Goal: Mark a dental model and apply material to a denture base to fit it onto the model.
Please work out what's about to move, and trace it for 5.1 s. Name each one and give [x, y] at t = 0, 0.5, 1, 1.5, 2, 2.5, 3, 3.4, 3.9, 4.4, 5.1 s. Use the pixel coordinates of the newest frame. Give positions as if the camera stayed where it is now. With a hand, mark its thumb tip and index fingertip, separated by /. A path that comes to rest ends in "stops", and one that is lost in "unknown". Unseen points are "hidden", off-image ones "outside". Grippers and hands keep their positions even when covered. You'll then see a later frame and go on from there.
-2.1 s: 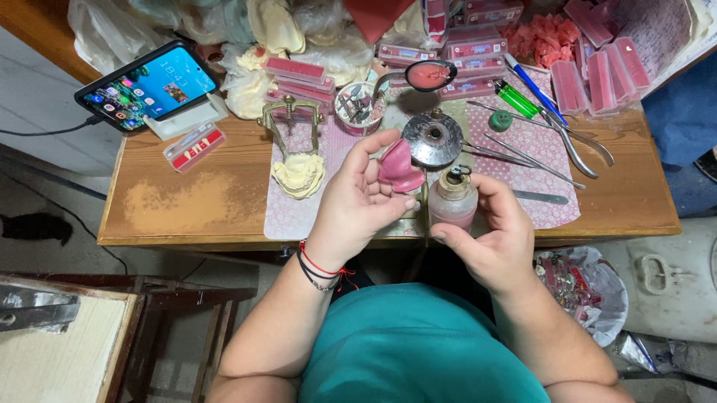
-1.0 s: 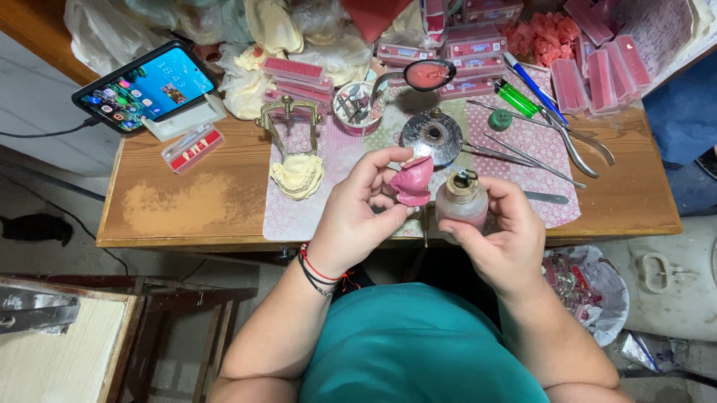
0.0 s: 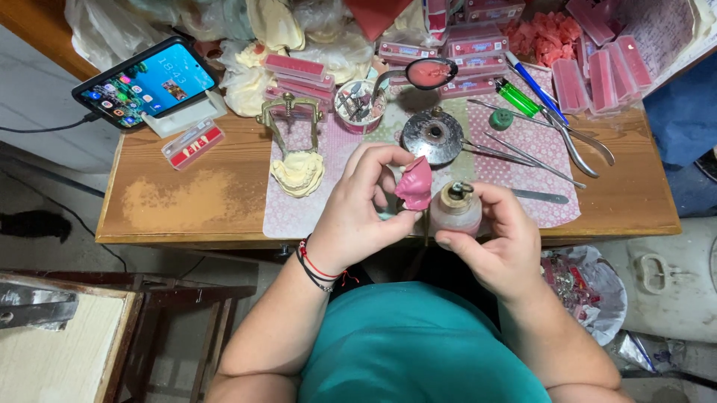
pink wax denture base with teeth: [414, 185] [411, 182] [412, 183] [408, 179] [409, 178] [407, 175] [409, 177] [407, 177] [397, 172] [397, 171] [403, 177]
translucent alcohol torch bottle: [456, 212] [444, 224] [446, 217] [449, 225] [441, 223] [440, 223] [439, 214] [449, 211] [451, 220] [447, 220] [451, 210]
left hand: [415, 212]/[409, 157] [403, 206]/[405, 159] [406, 208]/[409, 162] [405, 206]/[402, 156] [406, 204]/[404, 156] [406, 203]/[401, 149] [403, 202]/[406, 153] [406, 203]/[403, 152] [405, 200]/[385, 141] [406, 198]/[387, 140] [408, 206]/[395, 146]
right hand: [445, 236]/[470, 188] [425, 247]/[446, 202] [428, 237]/[451, 195] [435, 243]/[454, 203] [429, 239]/[446, 200] [427, 242]/[445, 202] [424, 236]/[444, 193] [437, 234]/[460, 187] [441, 241]/[459, 198] [437, 239]/[453, 200] [441, 231]/[462, 187]

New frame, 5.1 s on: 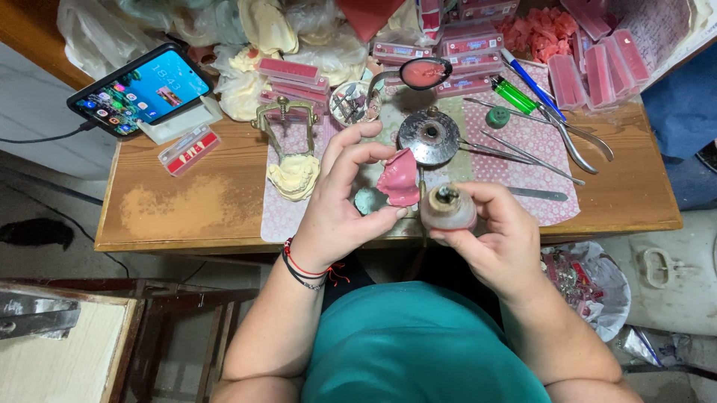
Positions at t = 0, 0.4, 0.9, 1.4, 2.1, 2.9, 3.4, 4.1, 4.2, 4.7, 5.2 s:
translucent alcohol torch bottle: [449, 210] [452, 222] [444, 223] [448, 218] [456, 200] [452, 204] [456, 204] [441, 224] [441, 225] [447, 223] [448, 213]
left hand: [406, 208]/[390, 148] [403, 204]/[382, 143] [401, 204]/[381, 144] [402, 205]/[381, 144] [406, 212]/[400, 158] [407, 212]/[406, 157] [404, 211]/[400, 156] [401, 206]/[394, 150] [401, 207]/[394, 149] [401, 207]/[388, 147] [401, 212]/[391, 152]
right hand: [439, 232]/[460, 187] [442, 241]/[460, 200] [432, 241]/[447, 202] [438, 237]/[453, 195] [445, 219]/[462, 179] [440, 222]/[460, 178] [449, 221]/[465, 182] [426, 239]/[445, 199] [426, 240]/[447, 199] [433, 241]/[454, 199] [436, 235]/[456, 189]

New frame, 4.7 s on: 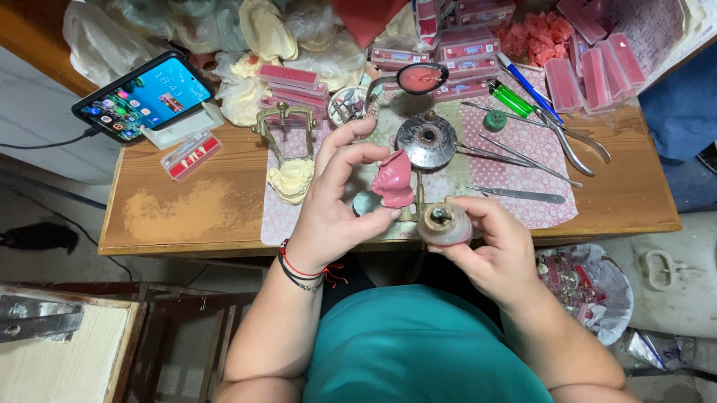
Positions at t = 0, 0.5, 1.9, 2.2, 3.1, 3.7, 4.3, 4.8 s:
pink wax denture base with teeth: [393, 180] [396, 184] [401, 191] [396, 186] [352, 177] [387, 197] [396, 186] [371, 196]
translucent alcohol torch bottle: [445, 225] [446, 215] [457, 204] [449, 220] [658, 170] [625, 177] stops
left hand: [398, 209]/[385, 149] [398, 214]/[387, 155] [405, 222]/[396, 161] [401, 218]/[389, 157] [361, 204]/[341, 152] [376, 210]/[396, 178] [374, 177]/[395, 175] [306, 172]/[331, 150]
right hand: [432, 243]/[452, 201] [435, 236]/[454, 191] [445, 226]/[465, 182] [438, 242]/[454, 198] [647, 173]/[673, 161] [443, 178]/[408, 147] [400, 192]/[394, 192] [367, 216]/[375, 201]

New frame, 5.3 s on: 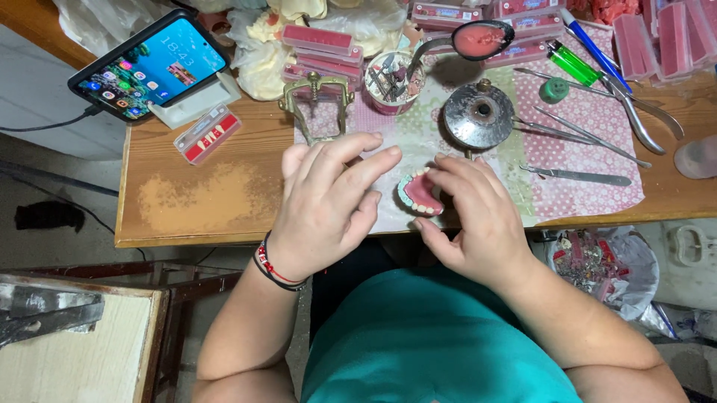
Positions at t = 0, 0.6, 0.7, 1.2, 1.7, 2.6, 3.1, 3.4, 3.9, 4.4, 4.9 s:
pink wax denture base with teeth: [422, 193] [423, 192] [423, 192] [423, 191] [423, 193] [427, 240] [424, 224] [430, 223] [439, 230] [431, 211] [429, 214]
light blue dental model on brass articulator arm: [426, 194] [426, 194] [426, 194] [431, 194] [432, 194] [435, 230] [418, 205] [419, 205] [424, 212] [413, 196] [413, 197]
left hand: [371, 188]/[394, 155] [399, 214]/[401, 169] [405, 217]/[404, 170] [420, 225]/[411, 190] [415, 224]/[418, 184] [415, 259]/[434, 196] [414, 233]/[417, 195] [421, 244]/[419, 198] [427, 249]/[425, 208] [412, 227]/[411, 196] [417, 225]/[408, 193]
right hand: [418, 219]/[429, 174] [415, 222]/[449, 151] [418, 222]/[451, 148] [429, 215]/[439, 145] [432, 227]/[451, 135] [442, 231]/[439, 180] [496, 201]/[514, 152] [451, 216]/[452, 187] [456, 219]/[454, 195] [470, 216]/[458, 170] [434, 228]/[444, 177]

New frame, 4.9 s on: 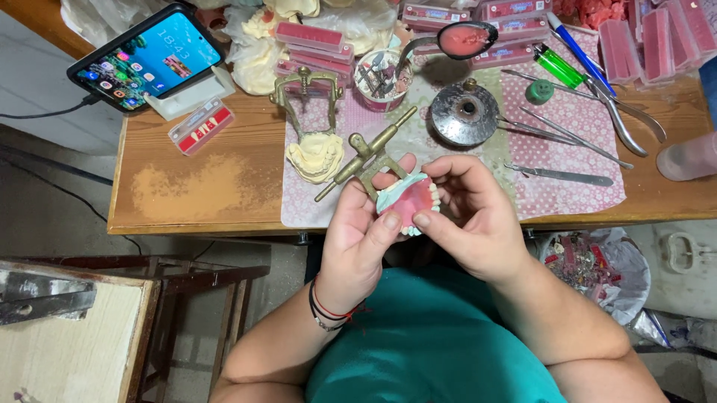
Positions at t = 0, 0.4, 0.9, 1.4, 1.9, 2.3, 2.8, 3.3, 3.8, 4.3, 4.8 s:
pink wax denture base with teeth: [412, 205] [400, 196] [404, 196] [408, 194] [418, 202] [416, 209] [417, 212] [410, 200] [421, 208] [418, 206] [421, 200]
left hand: [399, 214]/[393, 185] [384, 205]/[382, 172] [377, 205]/[389, 173] [383, 206]/[393, 173] [384, 210]/[390, 178] [383, 219]/[393, 183] [372, 210]/[386, 193] [383, 212]/[383, 175] [403, 231]/[393, 183] [403, 230]/[394, 190] [401, 223]/[397, 192]
right hand: [418, 219]/[429, 170] [415, 250]/[436, 178] [410, 231]/[414, 211] [417, 230]/[419, 210] [429, 235]/[445, 206] [425, 243]/[439, 216] [427, 247]/[436, 222] [408, 240]/[440, 207] [422, 242]/[492, 204] [415, 234]/[482, 190] [415, 236]/[472, 193]

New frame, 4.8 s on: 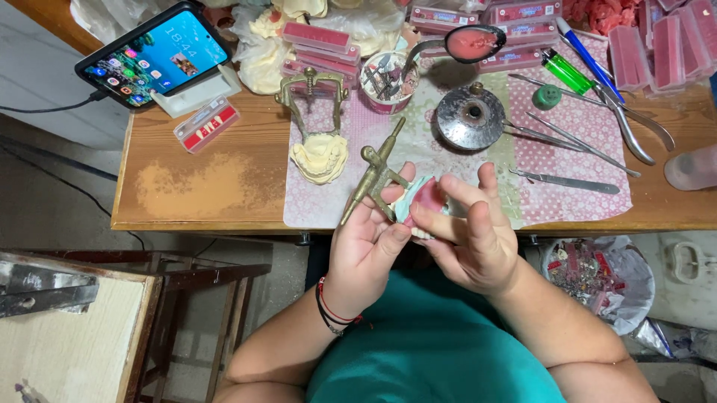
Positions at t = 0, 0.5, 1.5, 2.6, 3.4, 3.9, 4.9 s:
pink wax denture base with teeth: [428, 205] [430, 202] [422, 207] [444, 217] [445, 224] stops
light blue dental model on brass articulator arm: [407, 199] [407, 199] [403, 196] [423, 214] stops
left hand: [407, 227]/[403, 196] [404, 222]/[401, 192] [406, 222]/[399, 184] [444, 244]/[415, 201] [446, 254]/[418, 207] [449, 257]/[416, 209] [434, 255]/[414, 210]
right hand: [420, 240]/[480, 199] [419, 243]/[478, 216] [442, 241]/[497, 184] [437, 214]/[431, 190] [436, 220]/[461, 185] [437, 216]/[451, 201] [447, 203]/[445, 188]

